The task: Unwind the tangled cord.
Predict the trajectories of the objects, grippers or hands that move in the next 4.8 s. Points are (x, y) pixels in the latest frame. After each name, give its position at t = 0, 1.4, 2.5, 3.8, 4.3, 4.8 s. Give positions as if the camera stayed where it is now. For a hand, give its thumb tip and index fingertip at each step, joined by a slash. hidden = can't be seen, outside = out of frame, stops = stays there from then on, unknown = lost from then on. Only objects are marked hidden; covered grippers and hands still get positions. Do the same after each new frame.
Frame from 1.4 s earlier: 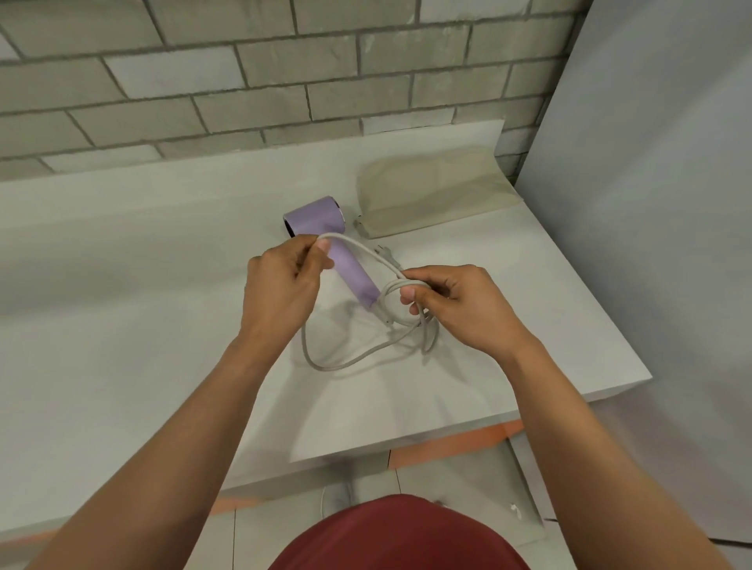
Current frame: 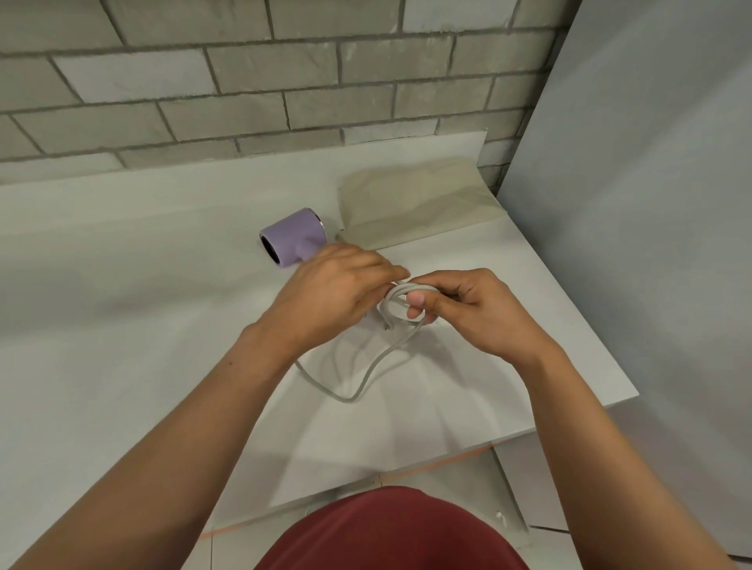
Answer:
grey power cord with plug: (388, 335) (402, 321) (397, 314) (407, 369) (391, 355) (382, 324)
left hand: (391, 283)/(399, 273) (331, 223)/(345, 230) (340, 222)/(351, 222) (350, 336)/(349, 324) (374, 289)/(392, 283) (364, 288)/(388, 269)
right hand: (414, 294)/(402, 298) (428, 293)/(416, 289) (417, 277)/(408, 260) (427, 283)/(427, 275) (410, 292)/(403, 282) (405, 324)/(403, 300)

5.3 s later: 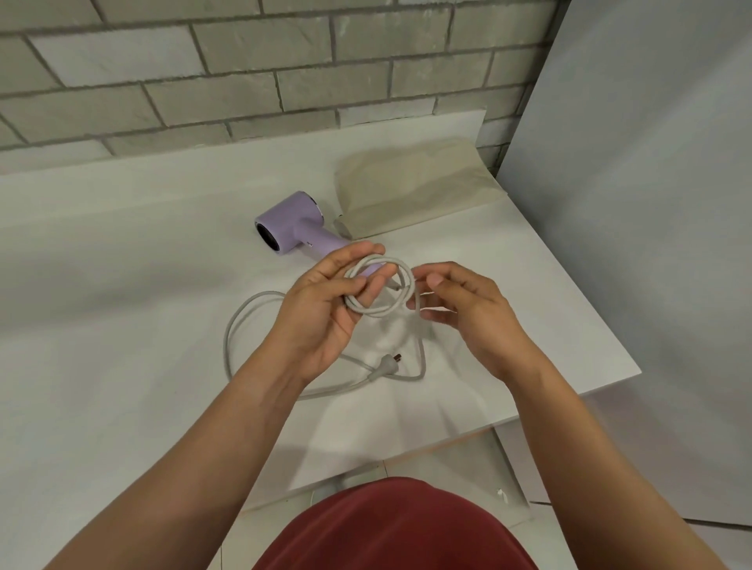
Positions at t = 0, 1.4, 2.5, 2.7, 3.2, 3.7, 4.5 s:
grey power cord with plug: (378, 313) (373, 300) (353, 313) (347, 319) (352, 313) (356, 313) (367, 312)
left hand: (368, 285)/(377, 252) (343, 233)/(349, 239) (322, 210)/(318, 226) (353, 260)/(375, 216) (338, 182)/(329, 193) (374, 266)/(390, 227) (333, 229)/(333, 171)
right hand: (430, 281)/(414, 275) (397, 275)/(392, 264) (391, 280)/(381, 285) (384, 282)/(372, 281) (384, 287)/(372, 289) (389, 273)/(381, 282) (394, 272)/(386, 280)

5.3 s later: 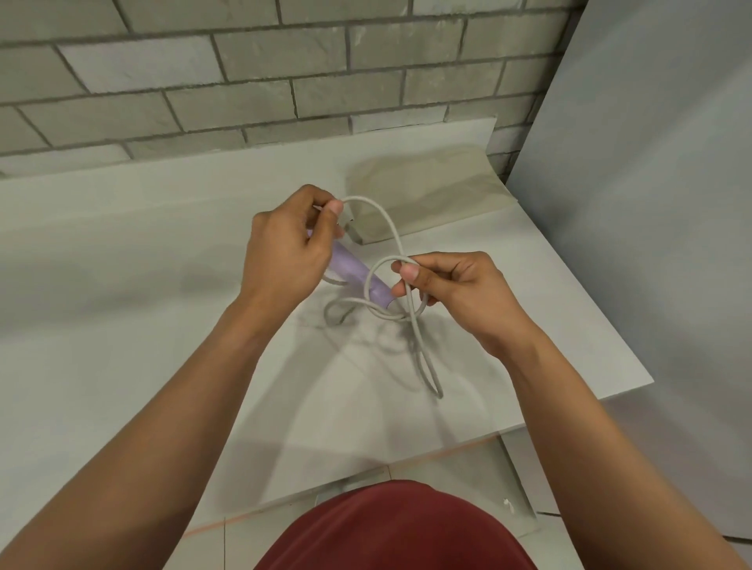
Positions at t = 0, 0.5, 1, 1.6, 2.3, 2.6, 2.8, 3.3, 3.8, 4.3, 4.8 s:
grey power cord with plug: (382, 308) (381, 317) (381, 317) (395, 299) (392, 311) (392, 294) (389, 300) (356, 313) (359, 320) (360, 320) (353, 325)
left hand: (331, 201)/(335, 206) (377, 245)/(369, 244) (312, 225)/(313, 208) (380, 219)/(368, 224) (384, 254)/(392, 197) (376, 233)/(383, 234) (336, 218)/(346, 226) (261, 265)/(272, 274) (250, 331)/(252, 327) (272, 357)/(262, 337) (298, 328)/(289, 305)
right hand: (407, 267)/(397, 270) (408, 273)/(396, 271) (409, 274)/(396, 273) (426, 259)/(414, 263) (417, 269)/(405, 271) (433, 259)/(417, 260) (437, 258)/(422, 258) (439, 248)/(425, 250) (443, 251)/(431, 245) (463, 236)/(450, 231) (447, 231)/(434, 226)

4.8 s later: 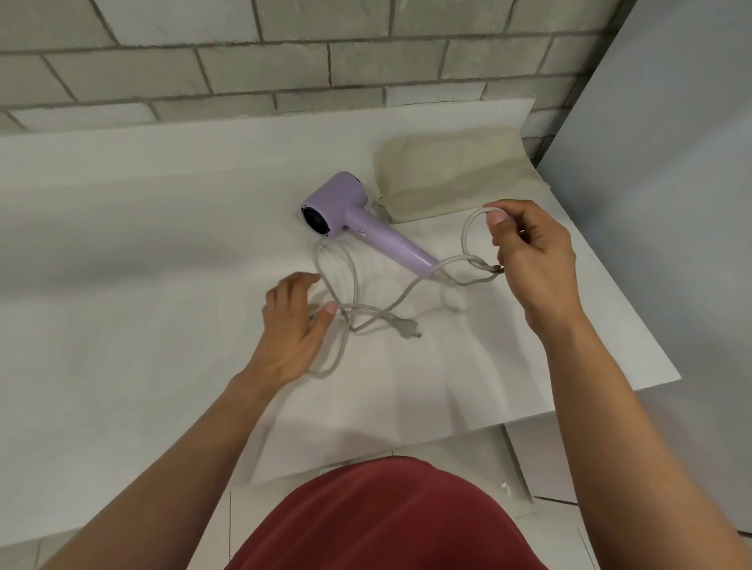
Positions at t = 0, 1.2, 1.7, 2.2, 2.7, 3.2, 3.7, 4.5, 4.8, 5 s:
grey power cord with plug: (391, 304) (374, 303) (413, 300) (424, 280) (407, 289) (429, 293) (432, 285) (448, 273) stops
left hand: (332, 304)/(319, 281) (415, 243)/(418, 280) (422, 261)/(420, 257) (398, 244)/(395, 247) (412, 244)/(407, 253) (396, 245)/(392, 258) (404, 241)/(402, 252) (407, 244)/(406, 262) (409, 237)/(411, 251) (420, 232)/(419, 248)
right hand: (498, 213)/(485, 206) (445, 281)/(447, 263) (449, 271)/(452, 258) (508, 247)/(506, 248) (438, 278)/(414, 247) (510, 204)/(510, 207) (517, 257)/(526, 213) (536, 187)/(536, 193) (537, 216)/(539, 201) (465, 252)/(456, 202)

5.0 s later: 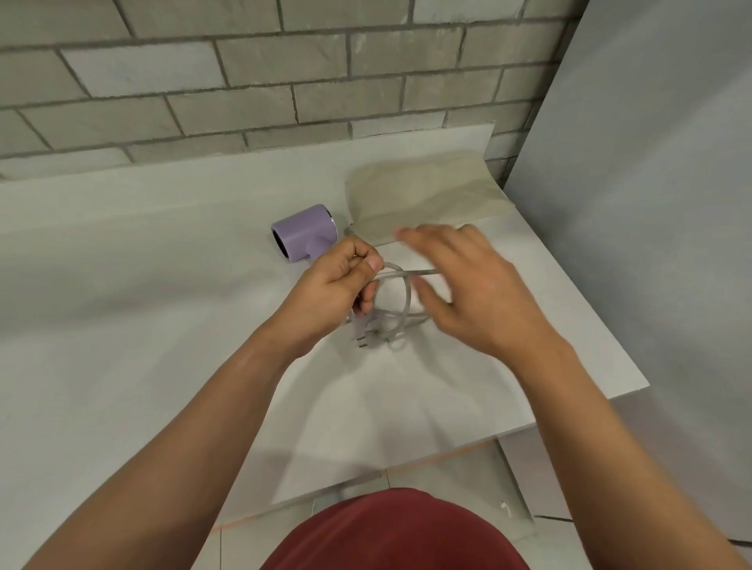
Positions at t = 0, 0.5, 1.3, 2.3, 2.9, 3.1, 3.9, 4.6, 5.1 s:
grey power cord with plug: (405, 300) (407, 297) (383, 318) (374, 334) (380, 323) (377, 324) (413, 358) (498, 327) (482, 379)
left hand: (374, 259)/(374, 274) (369, 259)/(374, 272) (359, 247)/(362, 256) (342, 245)/(344, 249) (358, 249)/(359, 252) (357, 247)/(361, 252) (341, 287)/(354, 272) (376, 348)/(400, 344) (378, 377)/(420, 340)
right hand: (416, 276)/(402, 230) (483, 189)/(482, 192) (409, 242)/(411, 237) (410, 208)/(404, 206) (378, 270)/(365, 233) (387, 253)/(374, 239) (503, 256)/(501, 253) (390, 363)/(380, 284) (395, 316)/(381, 308)

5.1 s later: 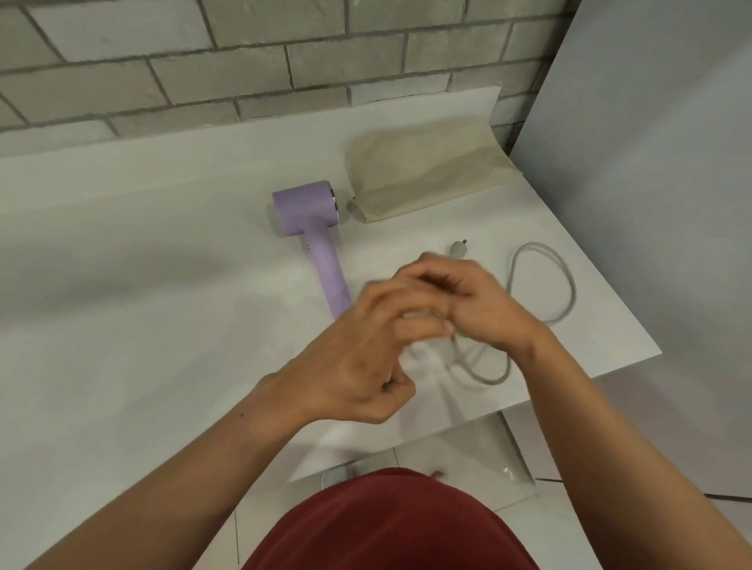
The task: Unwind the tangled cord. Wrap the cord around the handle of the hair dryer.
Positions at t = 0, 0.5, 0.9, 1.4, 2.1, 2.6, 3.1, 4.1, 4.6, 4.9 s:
purple hair dryer: (317, 237) (317, 237) (317, 237) (317, 237) (317, 237) (317, 237) (312, 237) (296, 227) (244, 208) (218, 188)
grey power cord with plug: (505, 353) (468, 337) (471, 336) (477, 328) (474, 319) (468, 309) (470, 296) (442, 276) (428, 290) (429, 301)
left hand: (397, 355)/(443, 315) (377, 380)/(351, 397) (395, 392)/(353, 398) (388, 393)/(348, 397) (398, 392)/(370, 394) (405, 398)/(384, 390) (282, 295)/(322, 266) (317, 258)/(346, 246) (280, 220)/(344, 154) (264, 191)/(346, 154)
right hand: (410, 292)/(395, 284) (470, 293)/(511, 331) (483, 334)/(487, 329) (502, 337)/(498, 325) (540, 218)/(545, 228) (469, 266)/(473, 277) (448, 350)/(414, 340) (377, 187)/(386, 189) (393, 188)/(395, 197) (395, 193)/(391, 203)

